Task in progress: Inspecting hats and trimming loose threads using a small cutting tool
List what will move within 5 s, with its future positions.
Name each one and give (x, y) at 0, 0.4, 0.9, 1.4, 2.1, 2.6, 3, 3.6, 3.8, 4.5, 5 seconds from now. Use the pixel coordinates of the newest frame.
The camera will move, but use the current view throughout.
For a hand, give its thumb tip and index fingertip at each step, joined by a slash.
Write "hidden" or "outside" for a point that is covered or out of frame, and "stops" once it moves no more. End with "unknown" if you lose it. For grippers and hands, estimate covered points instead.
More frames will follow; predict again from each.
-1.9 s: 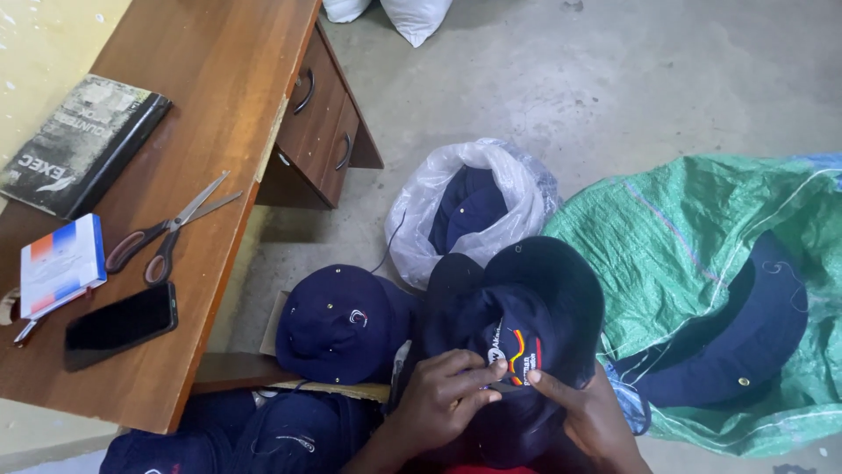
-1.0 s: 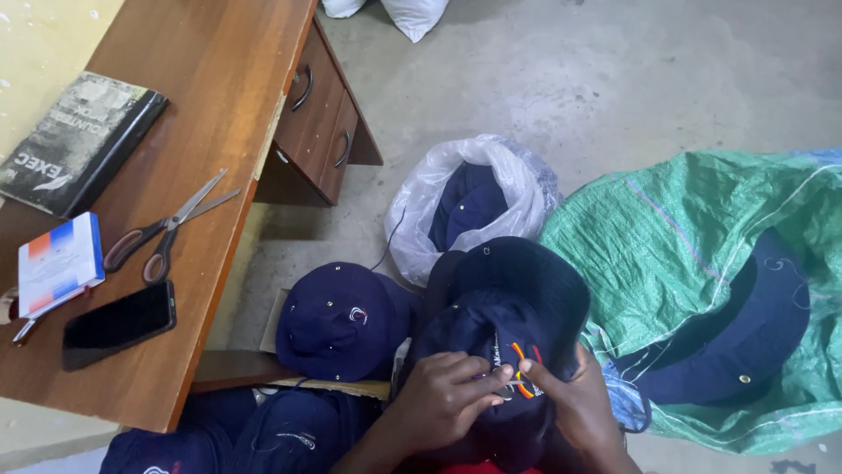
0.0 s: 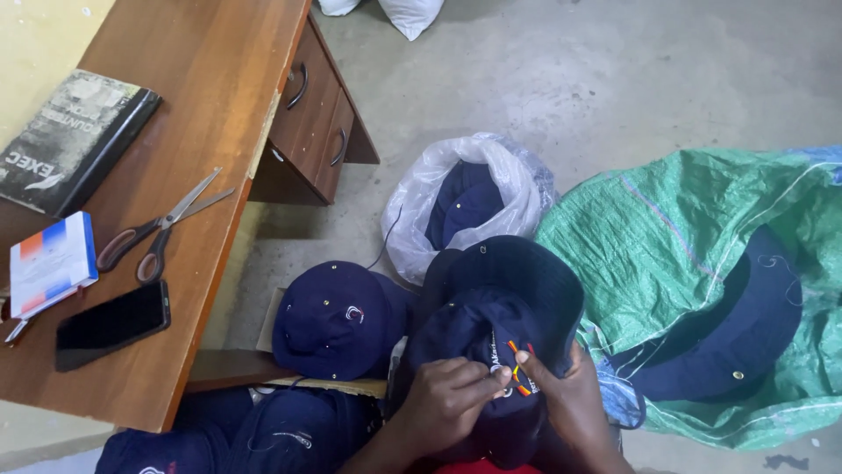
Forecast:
navy bucket hat with embroidered logos: (497, 334) (519, 336) (516, 332) (516, 334) (515, 335) (516, 335) (514, 333) stops
small purple thread snips: (501, 375) (500, 370) (506, 372) (504, 371) (503, 365) (492, 364) (474, 352) (474, 353) (474, 353) (475, 355) (481, 378)
left hand: (495, 391)/(508, 373) (489, 383)/(492, 355) (499, 383)/(500, 357) (499, 381)/(495, 357) (493, 377)/(496, 356) (487, 377)/(497, 348) (481, 376)/(498, 351) (475, 376)/(496, 353) (480, 378)/(497, 357) (484, 371)/(498, 349) (489, 387)/(491, 355)
right hand: (523, 361)/(530, 349) (537, 372)/(542, 344) (537, 364)/(532, 345) (528, 369)/(530, 339) (539, 371)/(542, 340) (530, 376)/(532, 352) (527, 383)/(529, 363) (525, 386)/(530, 350) (520, 385)/(525, 353) (521, 385)/(531, 341) (540, 364)/(537, 333)

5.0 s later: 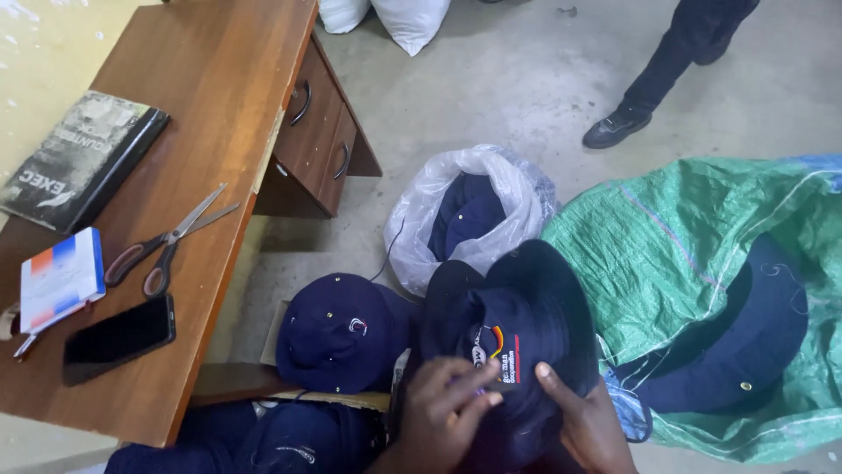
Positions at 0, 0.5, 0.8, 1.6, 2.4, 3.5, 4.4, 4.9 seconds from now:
navy bucket hat with embroidered logos: (516, 338) (502, 347) (518, 348) (525, 348) (525, 352) (518, 354) (524, 353) (538, 354)
small purple thread snips: (484, 388) (471, 372) (463, 363) hidden hidden (464, 385) hidden hidden
left hand: (493, 397)/(494, 365) (483, 373)/(504, 360) (482, 365)/(492, 356) (502, 391)/(506, 357) (504, 390)/(505, 358) (495, 394)/(496, 360) (499, 360)/(496, 358) (500, 394)/(503, 350)
right hand: (543, 374)/(541, 343) (542, 382)/(537, 372) (560, 375)/(534, 363) (539, 388)/(541, 360) (539, 391)/(544, 359) (568, 385)/(528, 376) (552, 395)/(540, 368) (577, 377)/(543, 365)

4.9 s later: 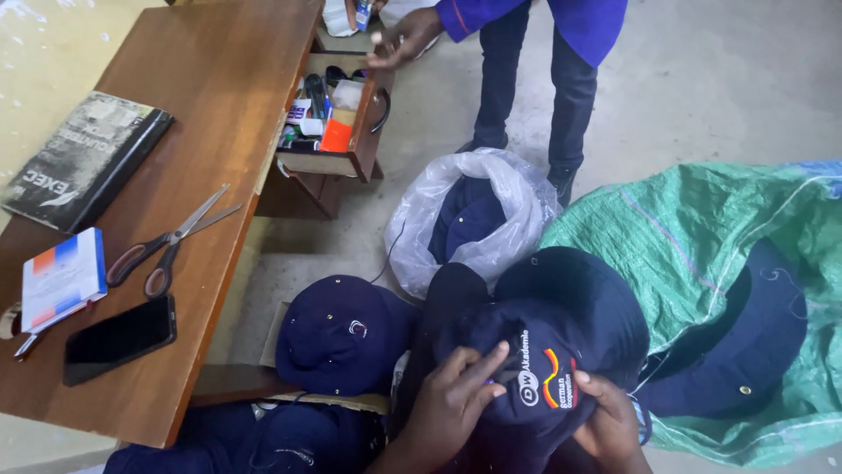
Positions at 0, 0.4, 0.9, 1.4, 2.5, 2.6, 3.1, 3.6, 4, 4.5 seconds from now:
small purple thread snips: hidden hidden hidden hidden (479, 371) (482, 378) (459, 349) (460, 390) hidden hidden
left hand: (500, 392)/(504, 348) (499, 396)/(508, 360) (497, 394)/(507, 360) (496, 393)/(505, 362) (501, 377)/(501, 356) (490, 377)/(500, 359) (477, 345)/(478, 350) (480, 383)/(501, 378) (498, 372)/(487, 320) (502, 366)/(502, 322)

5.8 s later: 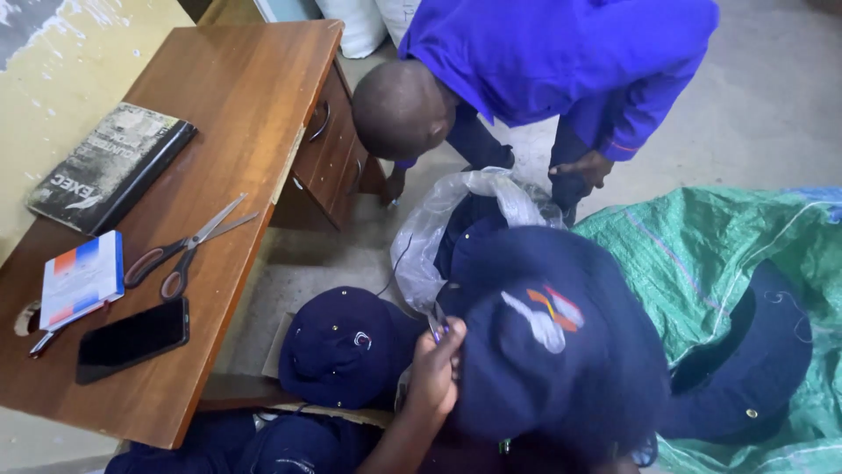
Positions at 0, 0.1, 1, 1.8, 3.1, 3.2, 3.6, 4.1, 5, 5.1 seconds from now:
navy bucket hat with embroidered logos: (553, 336) (533, 343) (554, 360) (526, 355) (528, 347) stops
small purple thread snips: (438, 323) (429, 318) (472, 352) hidden hidden hidden hidden hidden (520, 396) hidden
left hand: (458, 329)/(463, 329) (448, 315)/(453, 316) (491, 346)/(479, 339) (506, 408)/(505, 352) (518, 415)/(516, 379) (518, 415)/(518, 381) (518, 413)/(515, 381) (517, 404)/(517, 381) stops

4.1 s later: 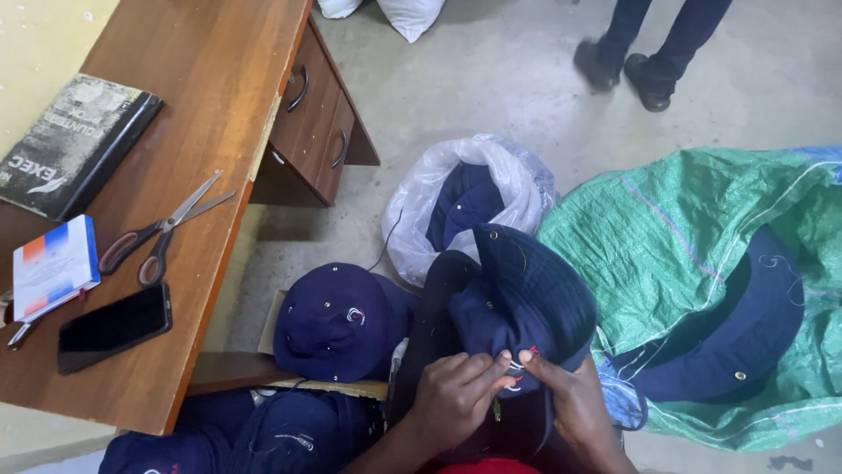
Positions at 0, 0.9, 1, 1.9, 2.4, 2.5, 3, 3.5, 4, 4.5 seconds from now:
navy bucket hat with embroidered logos: (521, 323) (528, 328) (527, 327) (478, 346) (417, 312) (347, 280) (363, 304) (314, 380) stops
small purple thread snips: hidden (510, 371) hidden hidden hidden hidden hidden hidden hidden (511, 394)
green lighter: (497, 409) (497, 409) (497, 409) (497, 409) (497, 409) (497, 409) (497, 409) (482, 393) (476, 373) hidden
left hand: (507, 379)/(507, 357) (507, 376)/(506, 354) (509, 376)/(507, 353) (472, 350)/(485, 321) (453, 316)/(453, 310) (414, 297)/(401, 287) (377, 315)/(373, 314) (441, 317)/(438, 319) (475, 400)/(483, 378) (495, 407)/(489, 411)
right hand: (527, 363)/(535, 329) (530, 361)/(531, 343) (530, 360)/(532, 338) (521, 373)/(518, 346) (509, 366)/(503, 334) (519, 365)/(532, 302) (566, 356)/(557, 343) (499, 409)/(492, 364) (518, 383)/(512, 377) (528, 347)/(510, 329)

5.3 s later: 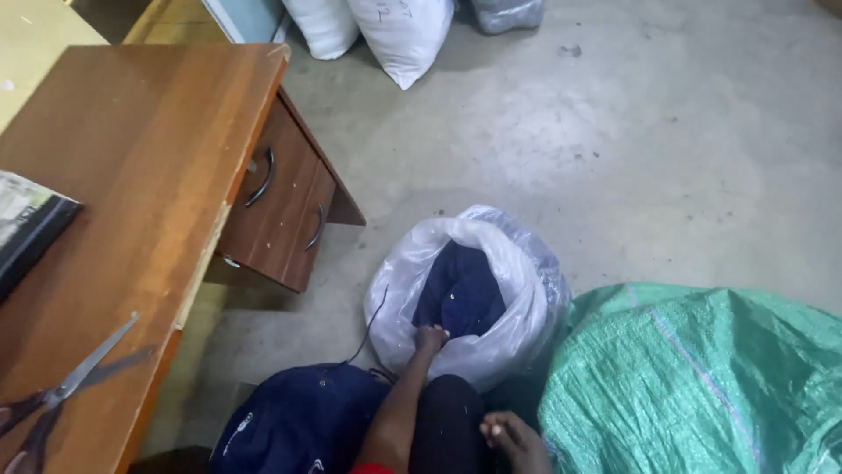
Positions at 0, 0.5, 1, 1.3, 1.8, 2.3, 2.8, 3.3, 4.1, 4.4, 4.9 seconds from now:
small purple thread snips: (507, 395) (507, 368) hidden hidden hidden hidden (405, 368) outside hidden hidden (453, 360)
stack of navy bucket hats: (460, 290) (460, 290) (470, 330) (473, 340) (471, 343) (479, 363) outside outside outside hidden outside
translucent white plastic bag: (467, 298) (442, 328) (462, 326) (469, 341) (460, 358) (499, 371) stops
left hand: (448, 326)/(443, 331) (490, 372)/(491, 376) (453, 320)/(452, 311) (455, 299)/(445, 314) (460, 316)/(443, 330) (479, 340)/(473, 340) (448, 383)/(449, 360) outside/(463, 473) (473, 398)/(441, 359) (454, 386)/(458, 374) (477, 374)/(449, 317)
right hand: (494, 429)/(486, 421) (513, 373)/(511, 327) (517, 400)/(513, 393) (495, 424)/(503, 413) (491, 412)/(502, 411) (534, 356)/(533, 345) (616, 363)/(595, 348) (562, 378)/(606, 341) (589, 388)/(619, 363) (658, 446)/(631, 389) (558, 427)/(545, 399)

